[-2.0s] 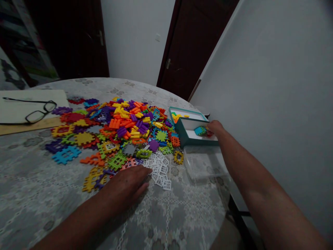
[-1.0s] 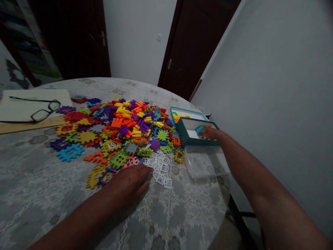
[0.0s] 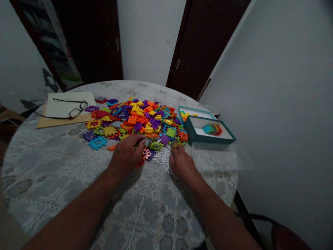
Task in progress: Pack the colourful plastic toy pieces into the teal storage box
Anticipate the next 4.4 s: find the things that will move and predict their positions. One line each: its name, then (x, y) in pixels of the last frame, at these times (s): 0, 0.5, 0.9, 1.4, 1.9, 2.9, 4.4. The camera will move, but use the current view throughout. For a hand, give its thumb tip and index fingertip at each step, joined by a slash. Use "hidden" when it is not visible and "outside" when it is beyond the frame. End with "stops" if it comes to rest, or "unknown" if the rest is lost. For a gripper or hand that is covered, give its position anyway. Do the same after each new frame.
stack of orange, red and green toy pieces: hidden (157, 148) (156, 148) (160, 148) (158, 158) (158, 156) (154, 155)
left hand: (144, 141)/(146, 140) (144, 141)/(146, 140) (144, 143)/(146, 141) (149, 150)/(151, 147) (156, 156)/(159, 149) (154, 154)/(158, 152) (150, 149)/(151, 145)
right hand: (171, 157)/(170, 153) (174, 148)/(177, 138) (171, 150)/(174, 141) (171, 148)/(166, 146) (164, 156)/(160, 153) (167, 153)/(165, 147) (171, 153)/(171, 152)

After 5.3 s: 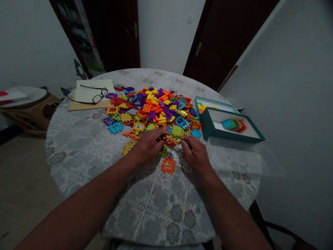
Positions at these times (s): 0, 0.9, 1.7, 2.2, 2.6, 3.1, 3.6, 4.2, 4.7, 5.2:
stack of orange, red and green toy pieces: (171, 142) (170, 144) (170, 140) (171, 144) (171, 146) (175, 144) (226, 117) (224, 124) (222, 125) (220, 126)
left hand: (163, 141)/(170, 136) (163, 143)/(166, 139) (163, 138)/(163, 133) (167, 143)/(171, 138) (167, 145)/(173, 140) (171, 146)/(176, 140) (168, 145)/(173, 140) (167, 146)/(172, 146) (167, 147)/(172, 147) (156, 129)/(159, 129)
right hand: (182, 142)/(179, 140) (178, 149)/(174, 144) (186, 142)/(187, 142) (180, 151)/(173, 144) (173, 151)/(171, 145) (175, 148)/(174, 137) (229, 115)/(232, 112) (224, 122)/(228, 120) unknown

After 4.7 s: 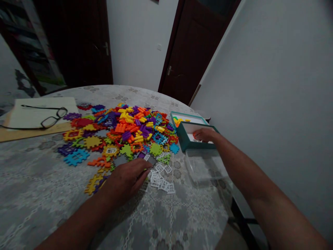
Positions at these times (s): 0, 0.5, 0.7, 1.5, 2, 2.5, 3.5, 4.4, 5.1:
stack of lime, purple and pink toy pieces: hidden hidden hidden (146, 174) (150, 165) (144, 174) (134, 186) (105, 196) (126, 192)
left hand: (146, 171)/(152, 170) (131, 154)/(135, 153) (128, 151)/(132, 151) (101, 160)/(105, 156) (104, 201)/(110, 183) (110, 184)/(109, 180) (129, 186)/(133, 183) (102, 207)/(105, 195) (115, 209)/(124, 193)

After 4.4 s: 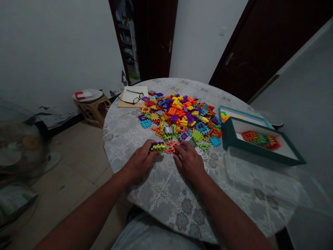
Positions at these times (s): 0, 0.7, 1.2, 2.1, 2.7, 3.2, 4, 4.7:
stack of lime, purple and pink toy pieces: (159, 147) (169, 153) (168, 155) (164, 156) (168, 157) (166, 160) (170, 158) (176, 154)
left hand: (157, 152)/(159, 147) (162, 159)/(168, 152) (161, 159)/(167, 151) (158, 161)/(161, 155) (161, 162)/(166, 156) (160, 162)/(167, 154) (162, 162)/(169, 156) (170, 158)/(176, 149)
right hand: (177, 155)/(175, 149) (180, 152)/(179, 148) (178, 155)/(173, 152) (174, 157)/(171, 154) (179, 157)/(176, 158) (174, 160)/(167, 156) (184, 151)/(181, 152) (187, 150)/(184, 152)

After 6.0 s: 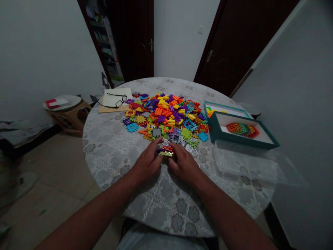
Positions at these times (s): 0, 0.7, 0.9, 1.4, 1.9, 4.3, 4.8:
left hand: (161, 155)/(164, 140) (165, 160)/(167, 140) (165, 159)/(168, 141) (164, 158)/(166, 141) (164, 160)/(168, 142) (159, 161)/(168, 150) (158, 161)/(168, 151)

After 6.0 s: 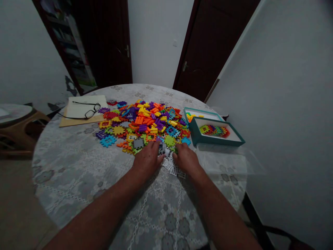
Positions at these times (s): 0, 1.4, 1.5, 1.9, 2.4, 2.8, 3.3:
bunch of grey square toy pieces: (162, 149) (162, 148) (160, 147) (160, 150) (162, 153) stops
lime green toy piece: (170, 142) (170, 142) (170, 142) (170, 142) (168, 142) (168, 146) (164, 151)
left hand: (162, 155)/(161, 142) (159, 148)/(163, 144) (158, 146)/(163, 144) (160, 153)/(162, 146) (158, 157)/(161, 152) (158, 160)/(163, 156) (157, 159)/(162, 151)
right hand: (175, 154)/(174, 149) (167, 152)/(167, 152) (168, 151)/(168, 152) (166, 150)/(168, 153) (171, 145)/(169, 136) (171, 146)/(168, 143) (167, 151)/(162, 151)

